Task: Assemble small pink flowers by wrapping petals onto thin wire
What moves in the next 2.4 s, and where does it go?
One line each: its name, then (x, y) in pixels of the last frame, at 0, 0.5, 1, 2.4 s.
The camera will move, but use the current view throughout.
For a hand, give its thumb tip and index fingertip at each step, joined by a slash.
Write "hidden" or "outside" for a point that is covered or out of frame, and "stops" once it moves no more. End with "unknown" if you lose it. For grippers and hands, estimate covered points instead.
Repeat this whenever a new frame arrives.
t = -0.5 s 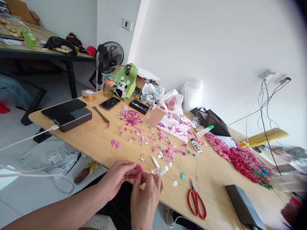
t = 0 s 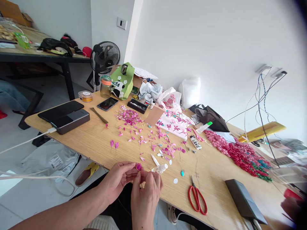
left hand: (137, 164)/(138, 167) (135, 163)/(137, 166) (138, 164)/(139, 168) (136, 158)/(136, 164)

